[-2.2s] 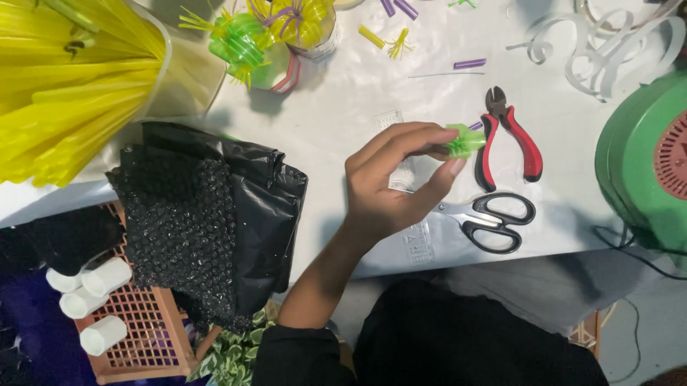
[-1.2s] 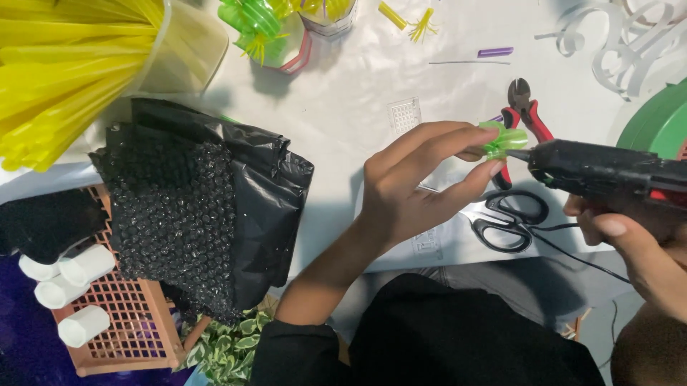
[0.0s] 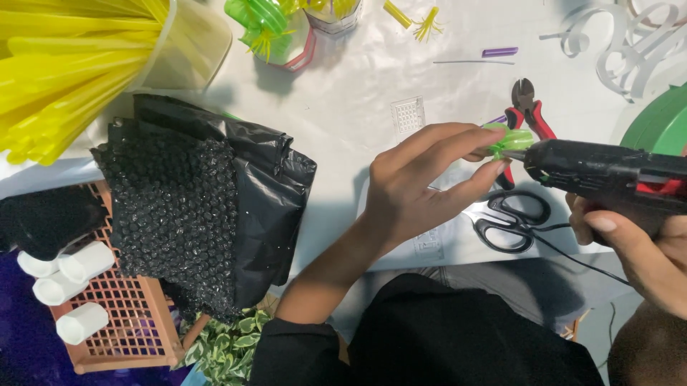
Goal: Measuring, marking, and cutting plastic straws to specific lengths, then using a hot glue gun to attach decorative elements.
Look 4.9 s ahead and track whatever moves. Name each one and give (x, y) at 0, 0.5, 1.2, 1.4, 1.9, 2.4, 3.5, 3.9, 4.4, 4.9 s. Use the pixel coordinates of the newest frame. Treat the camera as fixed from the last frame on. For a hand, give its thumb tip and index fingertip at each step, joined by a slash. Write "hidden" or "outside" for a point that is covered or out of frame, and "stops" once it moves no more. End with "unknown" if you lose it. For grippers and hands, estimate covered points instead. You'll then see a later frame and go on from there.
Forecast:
green plastic straw flower: (509, 142) (508, 141) (508, 139) (506, 139) (503, 135) (505, 136) (505, 138) (506, 138) (505, 135) (497, 128)
black hot glue gun: (608, 176) (607, 174) (607, 171) (606, 171) (619, 170) (627, 169) (620, 163) (617, 162) (614, 162) (608, 158)
left hand: (502, 161)/(494, 137) (502, 162)/(494, 139) (500, 158)/(493, 139) (498, 153)/(495, 139) (500, 150)/(497, 137) (505, 152)/(495, 139) (503, 153)/(494, 140) (505, 155)/(495, 140) (497, 145)/(498, 136) (489, 141)/(492, 131)
right hand: (592, 206)/(584, 236) (588, 205)/(583, 209) (593, 205)/(584, 205) (594, 204)/(586, 207) (604, 209)/(587, 212) (614, 214)/(591, 207) (601, 202)/(593, 205) (602, 201)/(590, 196) (599, 198)/(594, 204) (598, 191)/(581, 187)

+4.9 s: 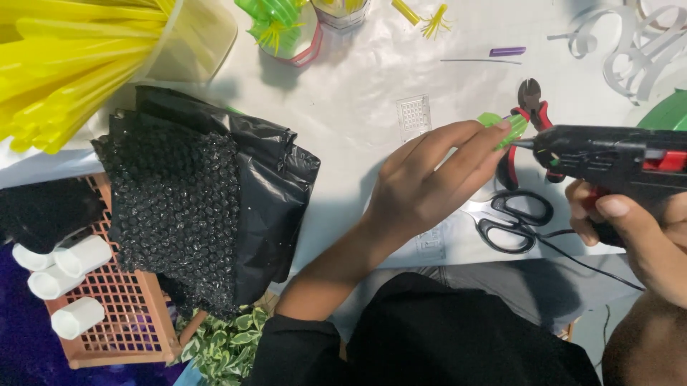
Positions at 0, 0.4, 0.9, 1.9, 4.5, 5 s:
green plastic straw flower: (506, 128) (503, 126) (505, 125) (506, 124) (430, 92) (423, 93)
black hot glue gun: (613, 160) (622, 168) (628, 160) (610, 160) hidden hidden
left hand: (496, 140)/(501, 131) (509, 145)/(495, 122) (505, 146)/(498, 125) (503, 144)/(502, 128) (410, 106)/(418, 71) (406, 109)/(412, 69)
right hand: (602, 193)/(585, 189) (609, 207)/(585, 169) (594, 195)/(572, 182) (561, 185)/(566, 198) unknown

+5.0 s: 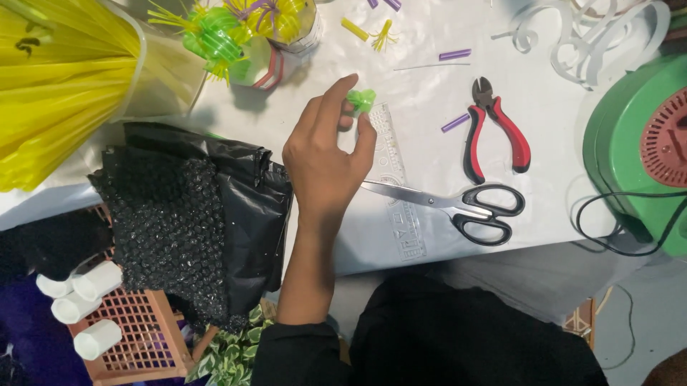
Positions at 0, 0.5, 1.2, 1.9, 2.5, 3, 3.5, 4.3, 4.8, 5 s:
green plastic straw flower: (362, 101) (353, 102) (362, 50) stops
short purple straw piece: (455, 122) (455, 122) (448, 126) (448, 130) (449, 126) (447, 125) (447, 127) (454, 129) (450, 147) (449, 143)
left hand: (357, 117)/(354, 80) (350, 122)/(351, 88) (358, 86)/(351, 46) (442, 140)/(440, 118) (439, 138)/(450, 124) (440, 137)/(444, 130) (433, 133)/(440, 132) (438, 138)/(452, 134) (439, 146)/(448, 136) (439, 145)/(449, 134)

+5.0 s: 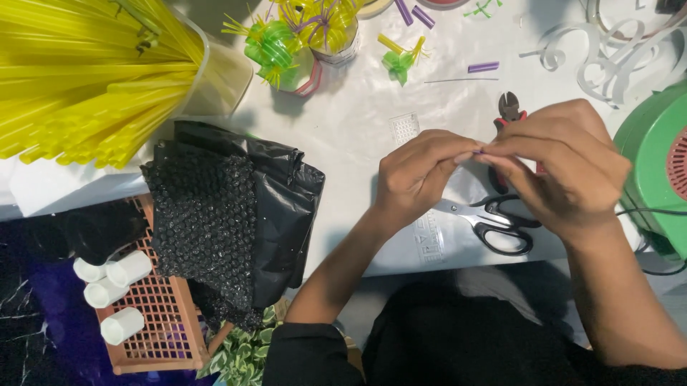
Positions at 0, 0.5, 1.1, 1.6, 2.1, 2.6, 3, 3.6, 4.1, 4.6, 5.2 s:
short purple straw piece: (478, 152) (471, 132) (468, 145) (468, 134) (465, 127) (462, 123) (453, 127) (448, 130) (469, 135) (473, 145) (469, 143)
left hand: (466, 154)/(477, 144) (459, 137)/(467, 135) (459, 150)/(465, 147) (460, 142)/(466, 136) (457, 138)/(463, 123) (454, 136)/(461, 120) (446, 132)/(456, 120) (438, 130)/(453, 130) (456, 137)/(461, 131) (472, 147)/(473, 138) (466, 146)/(472, 146)
right hand: (479, 152)/(493, 144) (476, 136)/(482, 130) (473, 138)/(483, 150) (477, 132)/(480, 125) (472, 122)/(477, 121) (492, 150)/(470, 128) (505, 165)/(464, 141) (492, 169)/(462, 140) (478, 130)/(482, 132) (489, 141)/(493, 139) (484, 139)/(486, 144)

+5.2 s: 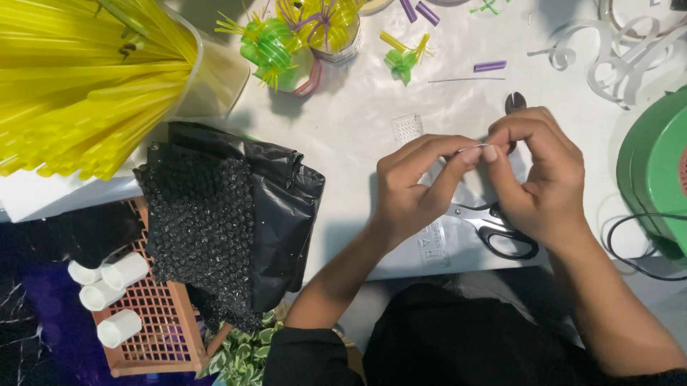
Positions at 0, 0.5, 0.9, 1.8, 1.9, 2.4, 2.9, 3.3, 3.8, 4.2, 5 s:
short purple straw piece: (474, 147) (484, 151) (476, 150) (458, 143) (462, 136) (464, 129) (453, 127) (458, 121) (451, 125) (452, 122) (450, 128)
left hand: (472, 150)/(478, 151) (474, 160)/(485, 152) (460, 151)/(481, 142) (442, 124)/(437, 160) (427, 119)/(420, 158) (449, 127)/(455, 132) (436, 119)/(422, 144) (447, 126)/(451, 121) (447, 125)/(453, 125) (447, 123)/(451, 122) (451, 124)/(455, 126)
right hand: (490, 142)/(492, 147) (493, 147)/(498, 146) (494, 145)/(494, 149) (469, 138)/(471, 143) (476, 133)/(475, 138) (473, 126)/(474, 131) (464, 125)/(466, 130) (468, 126)/(464, 126) (465, 125)/(467, 123) (464, 120)/(463, 120) (466, 126)/(468, 123)

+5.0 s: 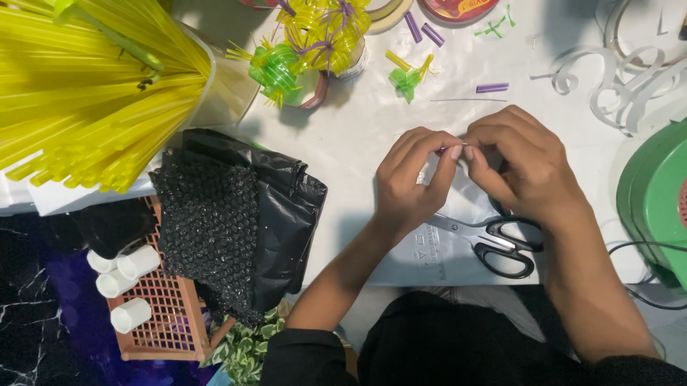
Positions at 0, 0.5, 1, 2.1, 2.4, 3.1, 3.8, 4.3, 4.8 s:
short purple straw piece: (451, 149) (448, 147) (446, 147) (460, 169) stops
short purple straw piece: (492, 88) (492, 88) (489, 88) (456, 137) (456, 137) (452, 133) (448, 134) (454, 135) (453, 137)
left hand: (452, 144)/(456, 147) (453, 145)/(455, 144) (445, 143)/(448, 141) (448, 146)/(452, 139) (445, 143)/(451, 138) (442, 139)/(450, 137) stops
right hand: (468, 146)/(470, 143) (485, 134)/(476, 134) (509, 89)/(496, 77) (469, 135)/(466, 130) (466, 137)/(462, 130) (456, 134)/(462, 134) (462, 145)/(456, 139) (460, 137)/(460, 130) (459, 140)/(456, 132)

